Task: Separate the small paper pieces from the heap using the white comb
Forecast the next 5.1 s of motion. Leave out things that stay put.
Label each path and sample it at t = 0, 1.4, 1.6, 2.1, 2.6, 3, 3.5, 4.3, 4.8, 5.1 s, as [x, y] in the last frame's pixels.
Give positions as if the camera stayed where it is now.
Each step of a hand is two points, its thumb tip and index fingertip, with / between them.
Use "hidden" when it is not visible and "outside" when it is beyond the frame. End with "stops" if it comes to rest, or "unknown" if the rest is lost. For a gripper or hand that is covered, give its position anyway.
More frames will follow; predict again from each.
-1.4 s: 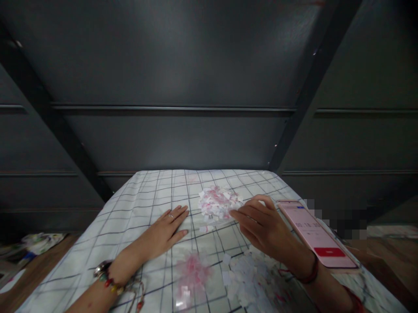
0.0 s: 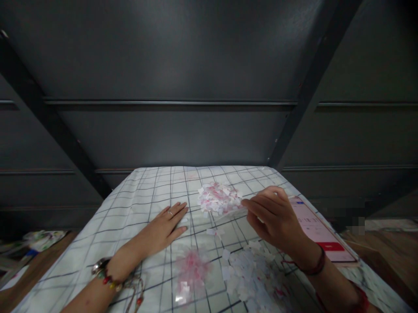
white comb: [230, 215] [217, 218] [229, 216] [234, 219] [245, 221] [223, 212] [223, 211] [232, 204] [233, 208] [237, 211]
right hand: [248, 208]/[241, 207] [232, 216]/[222, 221] [249, 209]/[234, 217] [257, 205]/[242, 212] [265, 204]/[254, 211] [247, 207]/[233, 212] [249, 207]/[233, 212] [259, 202]/[241, 203] [260, 203]/[245, 207] [262, 203]/[246, 208]

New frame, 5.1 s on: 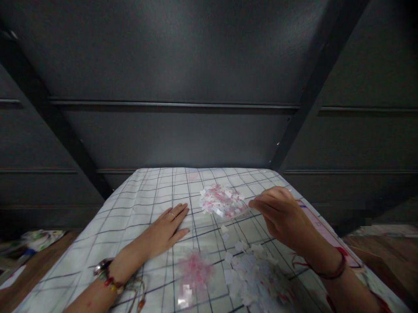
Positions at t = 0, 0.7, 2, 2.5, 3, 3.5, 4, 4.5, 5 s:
white comb: [242, 214] [248, 217] [254, 212] [250, 213] [248, 221] [238, 217] [241, 215] [245, 213] [249, 216]
right hand: [267, 206]/[251, 211] [274, 208]/[258, 213] [278, 206]/[263, 211] [273, 206]/[259, 211] [270, 209]/[257, 214] [264, 212]/[250, 217] [268, 210]/[253, 215] [272, 210]/[257, 214] [268, 213]/[256, 218]

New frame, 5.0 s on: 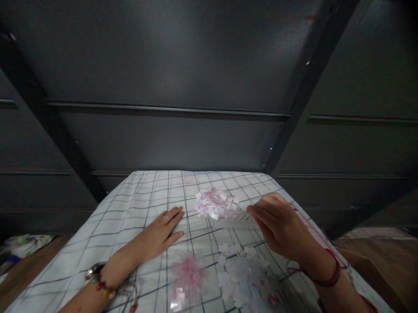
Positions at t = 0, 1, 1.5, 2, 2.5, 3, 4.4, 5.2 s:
white comb: [239, 218] [227, 228] [225, 225] [218, 226] [216, 224] [223, 224] [245, 218] [244, 211]
left hand: [182, 233]/[186, 213] [182, 233]/[184, 214] [182, 233]/[184, 213] [182, 232]/[184, 213] [182, 232]/[185, 213] [182, 233]/[185, 214] [193, 243]/[204, 234] [193, 242]/[204, 235]
right hand: [257, 215]/[246, 221] [248, 227]/[235, 227] [242, 224]/[231, 224] [240, 223]/[225, 226] [235, 221]/[224, 226] [243, 221]/[231, 227] [267, 209]/[257, 217] [268, 206]/[258, 213]

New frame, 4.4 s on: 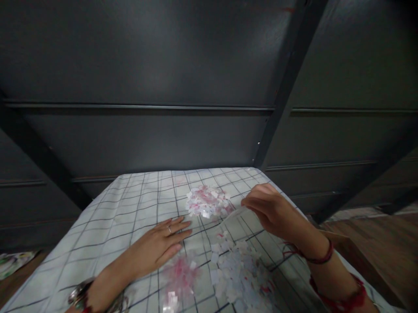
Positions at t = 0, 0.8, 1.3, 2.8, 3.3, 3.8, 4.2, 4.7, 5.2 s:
white comb: [233, 215] [232, 208] [229, 214] [229, 212] [240, 214] [240, 208] [232, 214] [240, 209] [227, 215]

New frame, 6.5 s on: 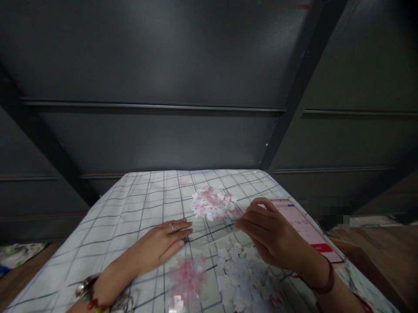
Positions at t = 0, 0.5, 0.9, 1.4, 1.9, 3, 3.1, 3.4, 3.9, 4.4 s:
white comb: [225, 230] [223, 234] [218, 240] [237, 219] [237, 221] [244, 223] [238, 224] [231, 225] [219, 230] [228, 218]
right hand: [251, 226]/[237, 230] [251, 231]/[234, 233] [244, 232]/[230, 241] [263, 214]/[245, 215] [264, 214]/[247, 215] [265, 214]/[249, 217] [260, 218]/[245, 220] [255, 222]/[239, 223] [241, 227]/[227, 234] [255, 214]/[238, 216]

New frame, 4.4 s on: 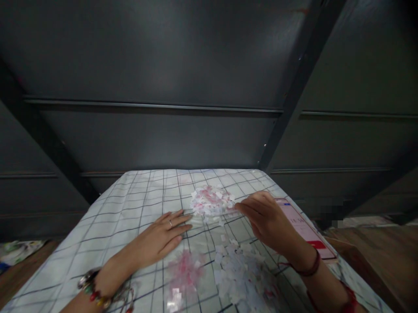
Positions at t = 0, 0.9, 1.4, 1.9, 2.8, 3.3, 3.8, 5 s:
white comb: [225, 215] [228, 216] [224, 216] [222, 215] [228, 216] [226, 213] [229, 217] [234, 216]
right hand: [250, 210]/[234, 212] [253, 213]/[235, 215] [248, 214]/[231, 218] [246, 213]/[230, 213] [249, 214]/[232, 217] [252, 209]/[236, 211] [251, 207]/[239, 213] [257, 210]/[248, 217]

